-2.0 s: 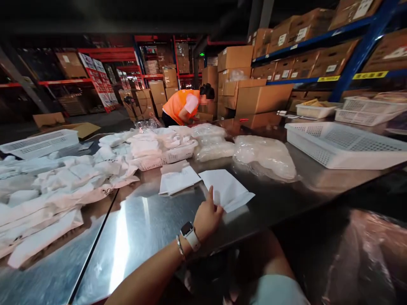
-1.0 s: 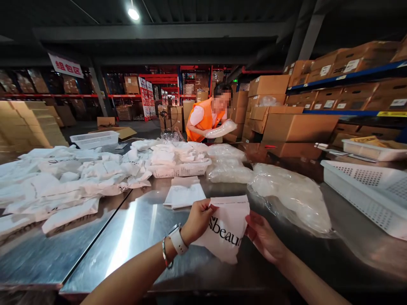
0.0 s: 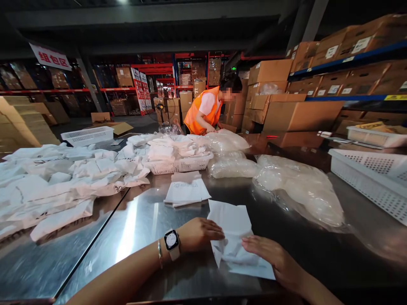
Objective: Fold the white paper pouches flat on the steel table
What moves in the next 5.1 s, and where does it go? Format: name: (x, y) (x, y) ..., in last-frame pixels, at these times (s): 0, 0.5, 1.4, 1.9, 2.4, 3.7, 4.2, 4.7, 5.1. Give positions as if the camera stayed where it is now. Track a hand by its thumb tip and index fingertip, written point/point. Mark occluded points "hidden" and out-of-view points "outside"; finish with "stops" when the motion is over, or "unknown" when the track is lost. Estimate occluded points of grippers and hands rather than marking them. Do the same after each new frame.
white paper pouch with black lettering: (235, 238) (232, 227) (232, 227) (229, 224) (230, 221) hidden hidden hidden hidden
white paper pouch with black lettering: (188, 191) (188, 191) (188, 191) (188, 191) (188, 191) (188, 191) (190, 191) (192, 196) (209, 213)
left hand: (217, 243)/(228, 243) (214, 221)/(221, 229) (210, 214)/(210, 223) (208, 212)/(213, 207) (231, 229)/(232, 209) unknown
right hand: (256, 257)/(241, 248) (253, 225)/(244, 232) (247, 219)/(247, 230) (244, 219)/(250, 230) (249, 213)/(253, 225) unknown

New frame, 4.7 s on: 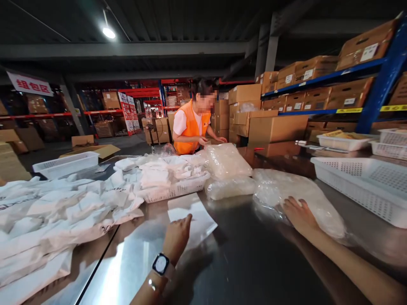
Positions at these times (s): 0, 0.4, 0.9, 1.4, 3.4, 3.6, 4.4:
white paper pouch with black lettering: (194, 225) (215, 245) (215, 246) (220, 243) (232, 243) (235, 244) (239, 252)
clear oval silicone pad: hidden (284, 224) (283, 226) (266, 227) hidden hidden hidden
clear oval silicone pad: hidden hidden hidden (306, 234) (296, 235) stops
left hand: (188, 226)/(195, 223) (211, 256)/(214, 261) (208, 253)/(210, 257) (211, 248)/(222, 242) (222, 267)/(237, 246) (218, 255)/(217, 234) (229, 265)/(229, 244)
right hand: (289, 207)/(284, 209) (306, 242)/(296, 235) (284, 227)/(291, 239) (273, 243)/(263, 232) unknown

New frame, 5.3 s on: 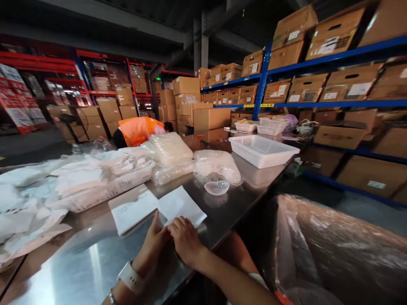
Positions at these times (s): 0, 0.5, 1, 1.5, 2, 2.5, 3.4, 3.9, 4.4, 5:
white paper pouch with black lettering: (182, 209) (186, 217) (187, 225) (190, 222) (186, 220) (186, 228) (197, 222) (188, 214) (188, 222) (188, 223)
left hand: (175, 225)/(166, 209) (168, 231)/(160, 209) (172, 249)/(173, 220) (180, 236)/(189, 227) (178, 233)/(187, 222) (179, 231)/(186, 221) (170, 219)/(177, 229) (163, 222)/(170, 221) (177, 248)/(185, 230) (179, 241)/(186, 227)
right hand: (171, 232)/(167, 234) (283, 216)/(274, 224) (240, 213)/(237, 208) (203, 222)/(191, 226) (185, 243)/(184, 236) (189, 266)/(182, 266) (218, 207)/(215, 207) (205, 206)/(204, 208) (202, 226)/(189, 224) (201, 231)/(189, 224)

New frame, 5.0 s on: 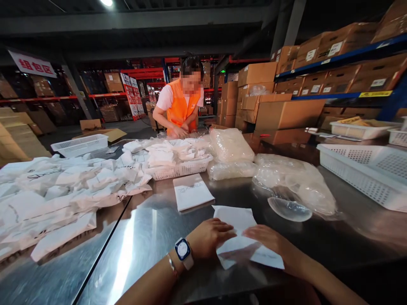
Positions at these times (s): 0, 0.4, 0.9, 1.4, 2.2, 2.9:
white paper pouch with black lettering: (242, 236) (237, 229) (237, 217) (238, 220) (236, 219) (235, 218)
left hand: (229, 249)/(239, 239) (227, 248)/(234, 233) (218, 208)/(218, 220) (219, 212)/(217, 225) (220, 207)/(217, 216) (212, 209)/(210, 207)
right hand: (257, 254)/(242, 237) (253, 240)/(239, 228) (254, 210)/(251, 218) (255, 211)/(257, 224) stops

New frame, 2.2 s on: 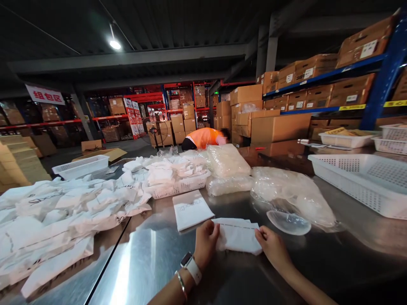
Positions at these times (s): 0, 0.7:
left hand: (220, 223)/(217, 234) (212, 227)/(210, 225)

